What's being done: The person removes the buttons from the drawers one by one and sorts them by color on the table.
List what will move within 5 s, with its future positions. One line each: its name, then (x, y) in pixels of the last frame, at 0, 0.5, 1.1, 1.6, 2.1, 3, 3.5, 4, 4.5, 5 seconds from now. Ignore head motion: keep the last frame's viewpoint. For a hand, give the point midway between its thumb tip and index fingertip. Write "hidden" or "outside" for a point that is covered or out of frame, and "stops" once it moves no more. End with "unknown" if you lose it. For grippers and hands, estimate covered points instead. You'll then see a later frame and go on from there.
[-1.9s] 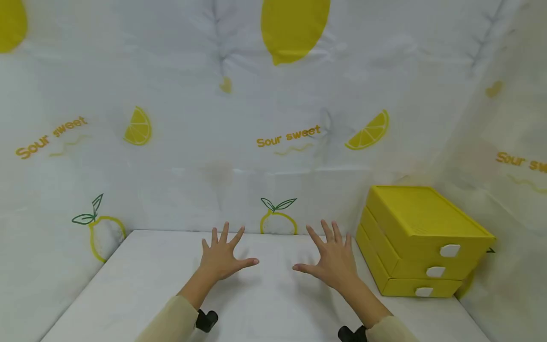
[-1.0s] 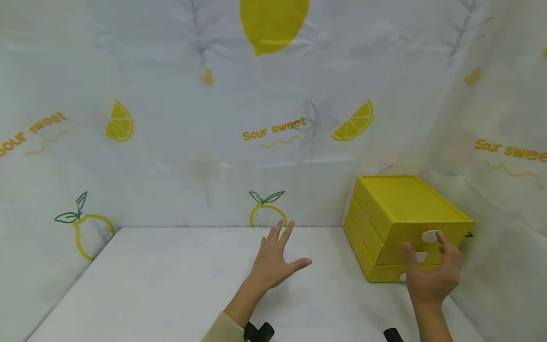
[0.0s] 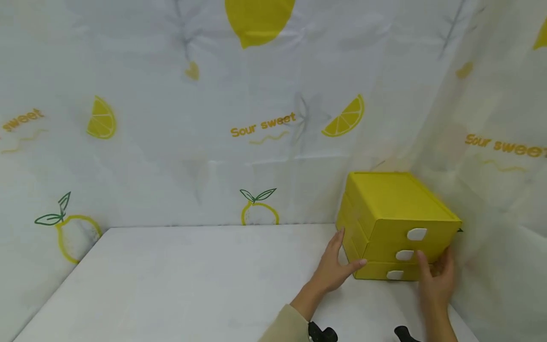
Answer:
yellow three-drawer cabinet: (394, 225) (392, 227) (381, 231) (354, 231) (329, 230) (270, 229) (256, 227) stops
left hand: (361, 244) (363, 239) (347, 239) (319, 243) (295, 243) (240, 247) (227, 246) stops
right hand: (443, 249) (431, 252) (420, 253) (387, 254) (363, 252) (306, 247) (293, 244) stops

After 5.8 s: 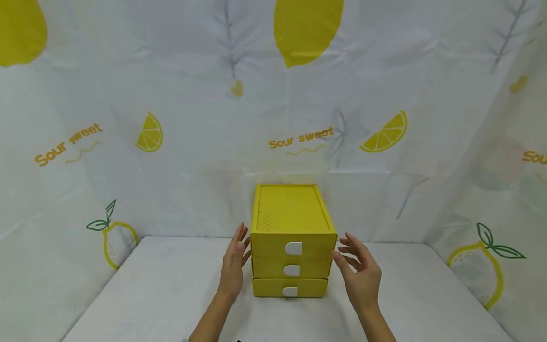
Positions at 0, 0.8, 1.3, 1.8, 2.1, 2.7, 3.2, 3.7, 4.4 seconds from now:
yellow drawer with white handle: (293, 248) (293, 248) (292, 247) (292, 250) (293, 256) (294, 265) (297, 276) (298, 281) (298, 282)
left hand: (248, 232) (261, 223) stops
right hand: (346, 244) (305, 252) (302, 248) (303, 252) (304, 259) (308, 278) (312, 300) (319, 303) (316, 259)

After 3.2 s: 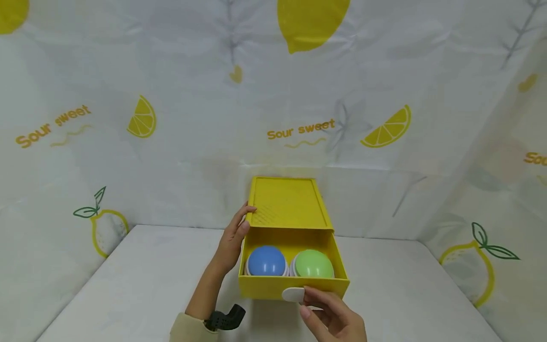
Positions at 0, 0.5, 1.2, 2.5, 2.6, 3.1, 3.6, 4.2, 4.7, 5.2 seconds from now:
green button with white base: (313, 265) (313, 265) (313, 265) (315, 273) (314, 273) (316, 271) (319, 264) (342, 230) (357, 215) (357, 238)
right hand: (307, 296) (315, 299) (313, 256) (307, 267) (307, 267) (310, 270) (319, 259) (348, 216) (371, 203) (370, 225)

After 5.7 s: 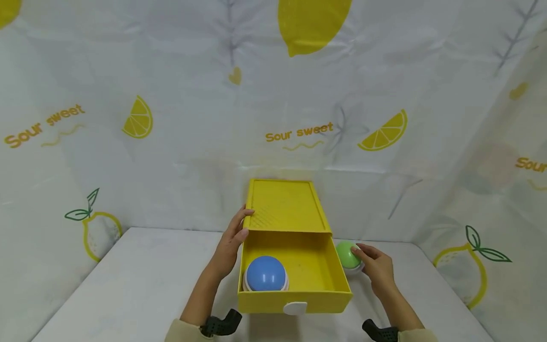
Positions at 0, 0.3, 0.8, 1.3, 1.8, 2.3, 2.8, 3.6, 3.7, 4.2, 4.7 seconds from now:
green button with white base: (349, 257) (345, 263) (347, 265) (347, 267) (344, 261) (340, 248) (339, 245) stops
right hand: (362, 247) (359, 254) (359, 259) (359, 268) (355, 261) (349, 249) (350, 244) (324, 216) (313, 221) (274, 254) (267, 269)

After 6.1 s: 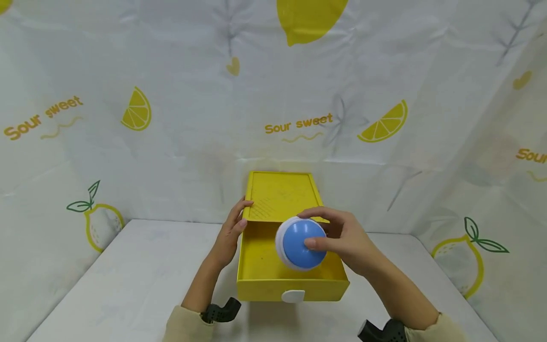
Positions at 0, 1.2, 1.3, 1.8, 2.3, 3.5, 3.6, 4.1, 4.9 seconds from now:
blue button with white base: (301, 243) (357, 253) (355, 256) (349, 263) (350, 265) (344, 258) stops
right hand: (307, 230) (369, 242) (366, 245) (359, 254) (359, 258) (359, 261) (363, 263) (334, 291) (298, 293)

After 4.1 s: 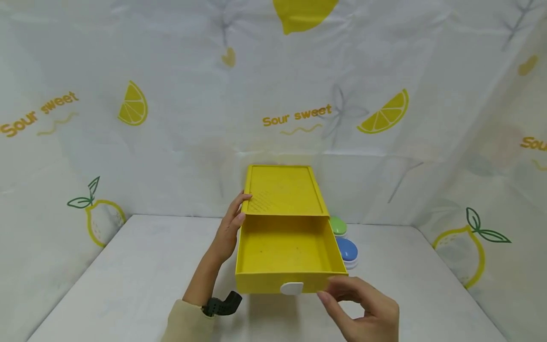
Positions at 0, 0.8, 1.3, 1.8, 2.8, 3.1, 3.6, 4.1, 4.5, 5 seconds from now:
yellow drawer with white handle: (290, 264) (290, 262) (287, 250) (286, 240) (285, 228) stops
yellow drawer with white handle: hidden hidden hidden hidden (282, 250) (282, 250) (282, 254) (282, 261) (285, 271) (286, 276)
right hand: (332, 284) (297, 286) (294, 266) (294, 249) (294, 237) (290, 250) (286, 257) (289, 273) (292, 291) (294, 301)

